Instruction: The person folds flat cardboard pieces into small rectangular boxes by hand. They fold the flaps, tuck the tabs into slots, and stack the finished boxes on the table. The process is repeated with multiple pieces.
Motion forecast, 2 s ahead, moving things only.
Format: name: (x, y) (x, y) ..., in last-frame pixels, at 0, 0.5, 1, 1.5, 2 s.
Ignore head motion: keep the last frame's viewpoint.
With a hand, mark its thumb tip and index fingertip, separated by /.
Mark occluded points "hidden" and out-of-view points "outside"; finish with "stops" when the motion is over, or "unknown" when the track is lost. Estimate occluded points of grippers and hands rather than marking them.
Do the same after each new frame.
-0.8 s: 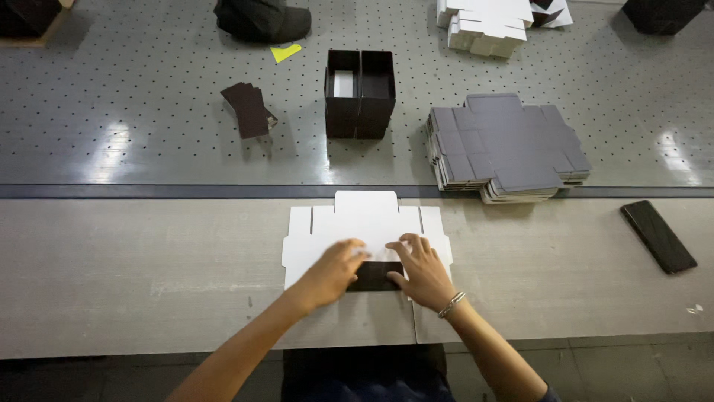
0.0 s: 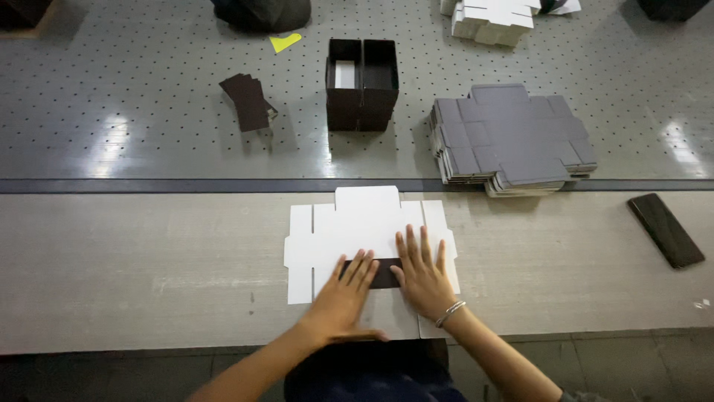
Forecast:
left hand: (388, 343)/(378, 261) (358, 292)/(361, 268) (348, 270)/(354, 268) (375, 266)/(377, 228) (373, 264)/(383, 260)
right hand: (391, 270)/(397, 234) (389, 291)/(387, 266) (391, 281)/(395, 274) (380, 252)/(379, 219) (420, 202)/(412, 193)

